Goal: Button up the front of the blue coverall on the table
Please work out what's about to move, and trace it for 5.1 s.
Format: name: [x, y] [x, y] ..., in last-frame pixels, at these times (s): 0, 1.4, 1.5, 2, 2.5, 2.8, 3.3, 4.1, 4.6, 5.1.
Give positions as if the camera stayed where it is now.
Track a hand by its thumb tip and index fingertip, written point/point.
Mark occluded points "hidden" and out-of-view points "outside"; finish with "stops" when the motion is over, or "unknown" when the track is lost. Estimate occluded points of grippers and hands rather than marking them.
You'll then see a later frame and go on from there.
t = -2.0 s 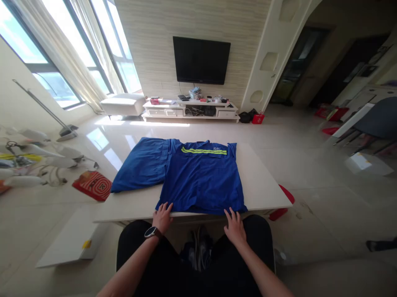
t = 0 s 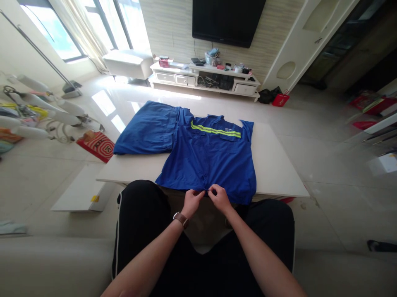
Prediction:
blue coverall jacket with reflective stripe: [211, 157] [210, 156] [210, 156] [210, 156] [209, 159] [209, 160] [210, 159] [215, 167] stops
left hand: [207, 191]/[205, 194] [206, 193]/[203, 198] [206, 194]/[203, 198] [199, 198]/[197, 200] [198, 196]/[197, 198] [190, 190]/[188, 188] [176, 190]/[175, 178] [183, 210]/[183, 207] [211, 199]/[207, 198] [211, 204]/[207, 199]
right hand: [209, 191]/[210, 194] [209, 186]/[210, 189] [212, 184]/[213, 188] [206, 194]/[206, 196] [205, 205]/[205, 205] [208, 201]/[211, 202] [224, 179]/[224, 180] [216, 206]/[218, 194] [214, 192]/[216, 198] [210, 193]/[208, 195]

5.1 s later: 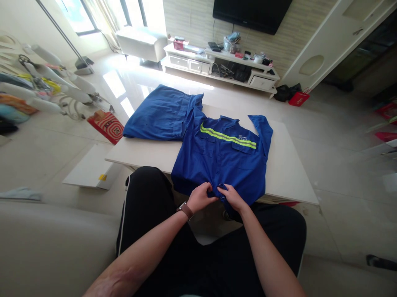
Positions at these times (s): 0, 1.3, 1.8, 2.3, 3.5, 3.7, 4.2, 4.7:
right hand: [216, 187]/[214, 188] [214, 191]/[216, 191] [214, 189]/[217, 191] [215, 188]/[218, 191] [216, 187]/[220, 190] [217, 186]/[221, 189] [217, 185]/[222, 189] [225, 182]/[230, 182]

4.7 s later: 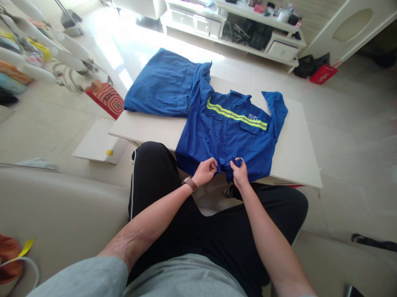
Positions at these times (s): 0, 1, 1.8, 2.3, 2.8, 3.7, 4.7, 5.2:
blue coverall jacket with reflective stripe: [229, 140] [231, 136] [229, 128] [235, 138] [232, 131] [231, 137] [234, 133] [234, 132]
left hand: [215, 171]/[217, 168] [221, 146]/[222, 146] [226, 144]/[225, 144] [232, 146]/[235, 148] [231, 137]/[233, 138] [217, 149]/[220, 150] [226, 139]/[226, 135] [227, 138]/[229, 133]
right hand: [231, 162]/[236, 162] [227, 157]/[227, 153] [227, 140]/[227, 144] [238, 145]/[234, 146] [235, 135]/[234, 137] [231, 152]/[229, 151] [232, 140]/[235, 140] [235, 136]/[236, 136]

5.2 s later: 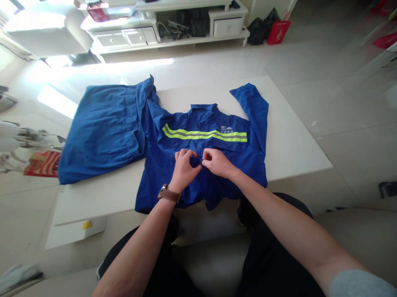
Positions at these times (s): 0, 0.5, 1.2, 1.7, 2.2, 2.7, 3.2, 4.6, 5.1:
left hand: [199, 164]/[198, 159] [194, 159]/[197, 159] [197, 160]/[201, 160] [196, 162]/[199, 161] [195, 161]/[199, 158] [196, 162]/[200, 160] [195, 161]/[200, 159] [200, 168]/[203, 164] [203, 156]/[202, 153]
right hand: [205, 162]/[206, 162] [201, 160]/[199, 157] [203, 157]/[199, 156] [203, 158]/[200, 158] [202, 158]/[200, 158] [205, 157]/[202, 159] [202, 158]/[201, 159] [205, 165]/[207, 158] [213, 148]/[212, 150]

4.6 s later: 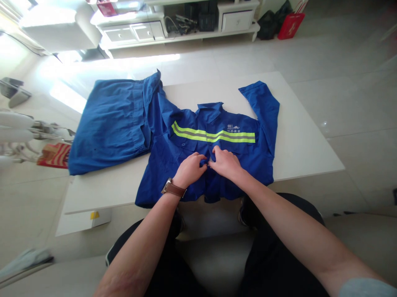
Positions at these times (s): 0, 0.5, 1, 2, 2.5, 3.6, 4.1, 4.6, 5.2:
blue coverall jacket with reflective stripe: [209, 154] [210, 154] [213, 153] [212, 153] [212, 154] [212, 154] [210, 155] [215, 152] [224, 142]
left hand: [205, 165]/[208, 161] [209, 152]/[207, 149] [210, 148]/[214, 145] [210, 148]/[215, 146] [208, 147]/[213, 145] [209, 148]/[213, 146] [205, 156]/[206, 157] [198, 173]/[189, 153] [206, 171]/[205, 158]
right hand: [210, 162]/[212, 155] [219, 145]/[218, 147] [217, 148]/[218, 146] [217, 144]/[217, 146] [216, 144]/[215, 146] [217, 143]/[218, 146] [225, 157]/[226, 150] [236, 149]/[240, 136] [246, 132]/[251, 136]

